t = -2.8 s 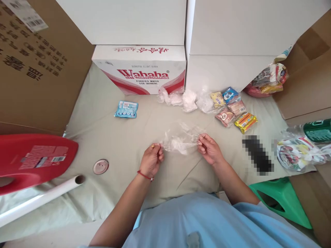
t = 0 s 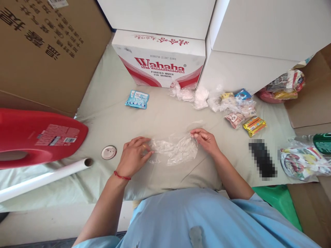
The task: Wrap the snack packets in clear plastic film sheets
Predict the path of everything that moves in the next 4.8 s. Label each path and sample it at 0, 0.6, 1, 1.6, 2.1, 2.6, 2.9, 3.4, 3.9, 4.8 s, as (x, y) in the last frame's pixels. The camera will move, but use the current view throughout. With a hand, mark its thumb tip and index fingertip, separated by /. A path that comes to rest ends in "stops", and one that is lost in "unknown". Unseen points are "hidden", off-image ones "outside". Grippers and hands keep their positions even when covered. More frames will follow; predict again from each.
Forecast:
clear plastic film sheet: (174, 149) (171, 151) (169, 146) (170, 143) (171, 143) stops
crumpled clear plastic film: (235, 107) (235, 107) (235, 107) (235, 107) (228, 96) (214, 99) (220, 104) stops
left hand: (152, 150)/(148, 152) (151, 136)/(154, 147) (157, 138)/(158, 140) (158, 141)/(159, 132) (158, 141)/(159, 132) (160, 141)/(159, 132) (163, 137)/(165, 128) (140, 138)/(134, 130) (142, 152)/(142, 157) (159, 142)/(156, 130)
right hand: (196, 136)/(198, 144) (192, 145)/(195, 146) (195, 141)/(196, 141) (228, 129)/(230, 124) (231, 97)/(230, 94) (214, 98)/(215, 93) (227, 113)/(225, 108) (180, 141)/(177, 131) stops

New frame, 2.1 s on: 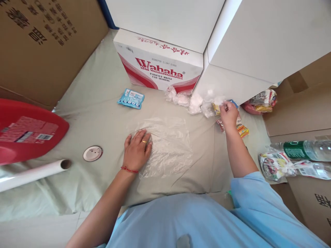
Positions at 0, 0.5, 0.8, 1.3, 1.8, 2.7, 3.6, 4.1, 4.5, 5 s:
crumpled clear plastic film: (220, 105) (207, 107) (212, 111) stops
left hand: (151, 143)/(152, 134) (153, 143)/(152, 134) (157, 139)/(159, 131) (131, 139)/(125, 131) (133, 154)/(132, 159) (152, 144)/(149, 131) (152, 146)/(147, 131) (152, 148)/(146, 134) stops
right hand: (222, 106)/(221, 103) (206, 105)/(208, 101) (219, 120)/(217, 115) (173, 144)/(171, 134) (173, 144)/(170, 134) (173, 143)/(170, 134) (181, 175)/(174, 174) (155, 116)/(154, 112) (131, 99)/(137, 90) (127, 100)/(123, 97)

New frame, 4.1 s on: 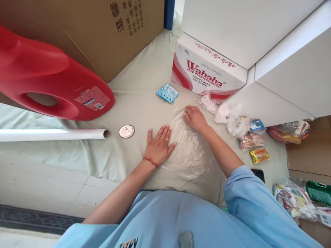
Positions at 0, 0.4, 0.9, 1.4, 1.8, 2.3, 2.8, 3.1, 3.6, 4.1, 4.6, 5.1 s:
blue snack packet: (168, 94) (165, 93) (166, 97) (212, 119) (224, 143) (200, 148) (188, 140) (183, 140) (185, 143) (190, 143) (187, 143) (194, 143)
bunch of blue snack packets: (168, 93) (165, 92) (166, 95) (212, 117) (225, 141) (201, 147) (188, 139) (184, 139) (187, 141) (201, 108) (204, 112) (203, 113)
right hand: (184, 114)/(182, 111) (168, 93)/(173, 87) (163, 93)/(160, 89) (213, 122)/(214, 122) (227, 149)/(226, 145) (203, 151)/(198, 139) (193, 145)/(193, 135) (185, 149)/(182, 134) (189, 146)/(185, 137) (212, 114)/(205, 107) (188, 151)/(185, 139) (199, 120)/(203, 113)

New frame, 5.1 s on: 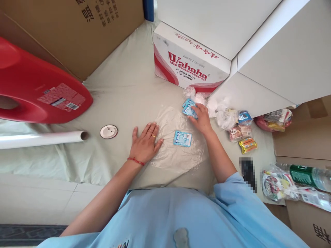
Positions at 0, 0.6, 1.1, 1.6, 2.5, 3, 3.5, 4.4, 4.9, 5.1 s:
clear plastic film sheet: (178, 139) (175, 139) (174, 142) (174, 143) (176, 146) (177, 137) stops
blue snack packet: (183, 139) (181, 137) (182, 138) (184, 130) (178, 144) stops
left hand: (162, 139)/(160, 125) (164, 140)/(159, 125) (164, 144)/(157, 127) (164, 144)/(158, 127) (151, 143)/(158, 137) (147, 154)/(162, 147) (155, 135)/(152, 141) (165, 139)/(175, 138) (169, 139)/(175, 139) (170, 139)/(174, 138)
right hand: (187, 116)/(190, 108) (183, 144)/(181, 136) (182, 144)/(182, 135) (187, 136)/(182, 130) (183, 170)/(177, 171) (190, 139)/(188, 142) (200, 137)/(199, 137) (185, 123)/(183, 120) (182, 121)/(181, 118) (181, 122)/(181, 123)

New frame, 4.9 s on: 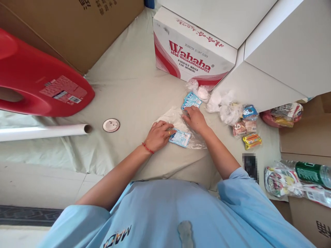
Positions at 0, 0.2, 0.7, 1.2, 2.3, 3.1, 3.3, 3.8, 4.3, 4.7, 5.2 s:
clear plastic film sheet: (179, 131) (179, 132) (180, 132) (178, 136) (185, 141) (177, 132) (183, 130) (183, 158) (247, 123) stops
blue snack packet: (180, 138) (180, 139) (180, 138) (176, 136) (178, 137) (175, 133) (183, 130) (183, 158) (247, 123) stops
left hand: (171, 133)/(176, 133) (171, 133)/(176, 133) (173, 134)/(176, 134) (155, 123)/(159, 127) (180, 153)/(184, 141) (169, 157)/(176, 157) (167, 152)/(175, 149) (184, 157)/(183, 153) (177, 154)/(178, 152) stops
right hand: (184, 116)/(183, 112) (183, 116)/(182, 117) (184, 122)/(183, 123) (181, 146)/(171, 140) (198, 146)/(198, 141) (169, 138)/(171, 131) (182, 137)/(178, 132) (186, 152)/(179, 149) (256, 120)/(253, 117) (271, 129)/(270, 125) (223, 105)/(219, 103)

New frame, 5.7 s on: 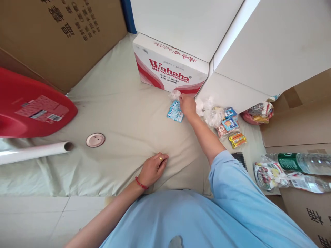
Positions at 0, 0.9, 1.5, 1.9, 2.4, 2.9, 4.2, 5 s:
clear plastic film sheet: (175, 95) (172, 148) (175, 152) (167, 142) (166, 147) (167, 150) (165, 151) (166, 154)
left hand: (166, 160)/(169, 160) (161, 149)/(158, 150) (169, 154)/(166, 155) (168, 153)/(166, 156) (140, 141)/(137, 143) (141, 144)/(139, 154) (158, 149)/(161, 147) (156, 159)/(154, 158)
right hand: (180, 98)/(179, 97) (183, 139)/(182, 144) (186, 141)/(185, 143) (169, 153)/(170, 147) (195, 140)/(195, 142) (199, 139)/(198, 139) (185, 166)/(177, 167) (260, 121)/(257, 121)

